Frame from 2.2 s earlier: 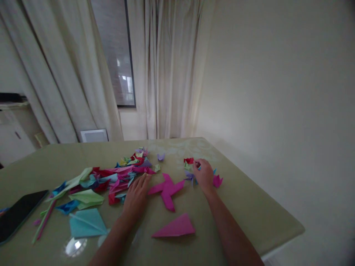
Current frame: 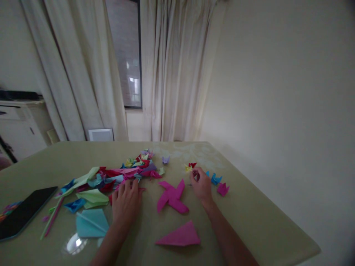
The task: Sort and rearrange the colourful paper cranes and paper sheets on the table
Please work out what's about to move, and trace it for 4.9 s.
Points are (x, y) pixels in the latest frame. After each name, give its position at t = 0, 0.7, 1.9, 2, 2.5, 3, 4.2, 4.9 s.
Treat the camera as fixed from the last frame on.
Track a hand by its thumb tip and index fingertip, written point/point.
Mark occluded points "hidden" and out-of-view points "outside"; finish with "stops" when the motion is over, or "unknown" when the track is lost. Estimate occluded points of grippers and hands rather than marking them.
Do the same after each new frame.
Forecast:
dark pink paper airplane: hidden (133, 188) (133, 188) (133, 188) (133, 188) (133, 188) (141, 183) (168, 198)
small yellow paper boat: (189, 168) hidden (198, 173) stops
light blue paper crane: hidden (141, 177) (208, 170) (210, 170) (210, 179) stops
small teal paper boat: hidden hidden (129, 193) (128, 194) (149, 190) (164, 192) (185, 173) (186, 172)
left hand: (138, 189)/(137, 182) (132, 179)/(134, 178) (132, 193)/(128, 186) (131, 196)/(129, 188) (154, 188)/(153, 189) (163, 193)/(162, 186) (138, 185)/(138, 183) (168, 199)/(164, 196)
right hand: (192, 172)/(191, 173) (197, 169)/(196, 168) (207, 170)/(207, 171) (210, 172)/(210, 173) (182, 182)/(182, 182) (167, 195)/(168, 194) (184, 177)/(181, 176) (168, 197)/(169, 194)

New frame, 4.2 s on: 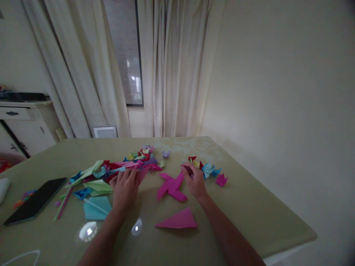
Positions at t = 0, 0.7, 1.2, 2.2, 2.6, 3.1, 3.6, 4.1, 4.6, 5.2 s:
dark pink paper airplane: (142, 174) (166, 186) (173, 187) (174, 207) stops
magenta paper crane: hidden (131, 170) (132, 169) (170, 182) (205, 166) (213, 172) (215, 187) hidden hidden hidden
left hand: (139, 175)/(139, 174) (166, 186)/(163, 184) (144, 178)/(147, 171) (166, 189)/(164, 177) (149, 179)/(150, 173) (150, 180)/(152, 175) (150, 181)/(152, 176) (150, 176)/(153, 167) (150, 179)/(154, 176) (152, 180)/(156, 173)
right hand: (182, 167)/(180, 167) (166, 185)/(168, 182) (172, 193)/(173, 187) (171, 181)/(168, 178) (204, 166)/(204, 163) (196, 175)/(197, 174) (206, 175)/(205, 170) (210, 174)/(201, 171) (207, 174)/(199, 170) (208, 172)/(201, 172)

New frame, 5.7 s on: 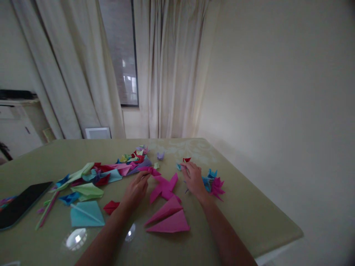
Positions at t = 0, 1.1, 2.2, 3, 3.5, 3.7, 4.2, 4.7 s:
purple paper airplane: (143, 165) (143, 165) (143, 165) (143, 165) (150, 172) (159, 170) (164, 195) (163, 213)
magenta paper crane: (153, 172) (199, 173) hidden hidden (198, 173) stops
small pale green paper boat: (156, 166) (161, 162) (187, 162) (181, 162) stops
lilac paper crane: (160, 156) (160, 156) (178, 166) (193, 162) (212, 162) (211, 165) (206, 174) (206, 174)
red paper boat: (111, 208) (111, 208) (111, 208) (111, 208) (111, 208) (111, 208) (119, 200) (127, 193)
left hand: (146, 181)/(153, 176) (159, 164)/(164, 160) (173, 163)/(175, 164) (157, 169)/(160, 164) (141, 171)/(143, 172) (149, 171)/(152, 171) (132, 187)/(133, 185) (134, 196)/(136, 193)
right hand: (183, 168)/(179, 164) (202, 161)/(204, 165) (186, 165)/(186, 160) (193, 163)/(193, 161) (208, 158)/(208, 158) (191, 165)/(191, 161) (168, 194)/(168, 194) (163, 207)/(166, 202)

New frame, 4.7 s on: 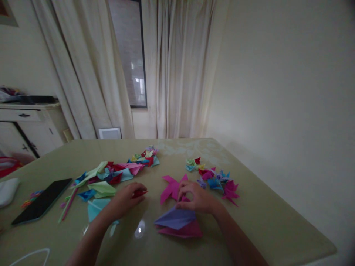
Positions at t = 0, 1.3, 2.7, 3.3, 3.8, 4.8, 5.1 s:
purple paper airplane: (177, 217) (184, 211) (184, 211) (184, 211) (189, 201) (175, 181) (178, 178)
light blue paper airplane: (97, 211) hidden (152, 214) (178, 181) (186, 168) (189, 175) (187, 176)
red paper boat: (139, 193) (183, 168) stops
right hand: (174, 208)/(177, 204) (191, 171)/(189, 170) (171, 194)/(167, 196) (184, 182)/(184, 182) (187, 175)/(189, 176) (187, 175)/(190, 175) (181, 178)/(182, 176)

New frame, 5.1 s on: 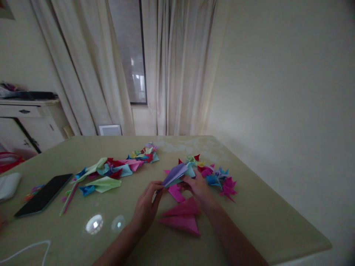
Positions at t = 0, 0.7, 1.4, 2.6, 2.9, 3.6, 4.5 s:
pink paper airplane: (185, 225) (185, 225) (185, 225) (185, 225) (185, 225) (171, 186) (173, 177)
dark pink paper airplane: (185, 208) (185, 208) (183, 211) (166, 179) (157, 172) (161, 173) (167, 177)
purple paper airplane: (175, 174) (166, 164) (153, 157) (165, 171) (153, 163) (158, 167) (166, 170)
light blue paper airplane: (185, 173) (169, 169) (161, 161) (173, 171) hidden hidden hidden
left hand: (162, 190)/(164, 189) (154, 180)/(153, 176) (148, 175)/(147, 170) (159, 182)/(159, 176) (148, 176)/(149, 171) (151, 176)/(151, 172) (157, 180)/(160, 175)
right hand: (179, 175)/(181, 173) (176, 196)/(175, 193) (192, 200)/(188, 199) (184, 175)/(180, 175) (171, 197)/(174, 195) (180, 187)/(179, 187) (184, 175)/(180, 176)

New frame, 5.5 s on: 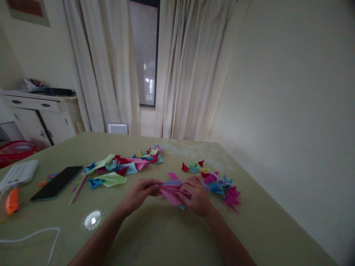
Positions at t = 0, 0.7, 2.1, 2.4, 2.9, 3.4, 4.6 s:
pink paper airplane: (172, 195) (172, 186) (179, 179) (178, 182) (178, 185) hidden (172, 181)
dark pink paper airplane: (176, 190) (176, 180) hidden hidden hidden hidden hidden
purple paper airplane: (172, 184) (172, 177) (176, 170) (175, 173) (167, 180) hidden (170, 178)
light blue paper airplane: (181, 206) (181, 198) (185, 191) (183, 193) (174, 204) (172, 205) (180, 198)
light green paper airplane: (113, 179) (113, 179) (116, 180) (147, 178) (171, 193) (172, 196) (171, 189)
left hand: (161, 185)/(163, 184) (158, 181)/(158, 181) (108, 180)/(111, 181) (138, 177)/(144, 175) (164, 197)/(172, 191) (164, 192)/(169, 192) (160, 184)/(160, 179)
right hand: (176, 191)/(180, 193) (179, 184)/(180, 180) (186, 176)/(186, 180) (183, 178)/(184, 184) (175, 185)/(171, 183) (174, 186)/(169, 184) (177, 184)/(179, 178)

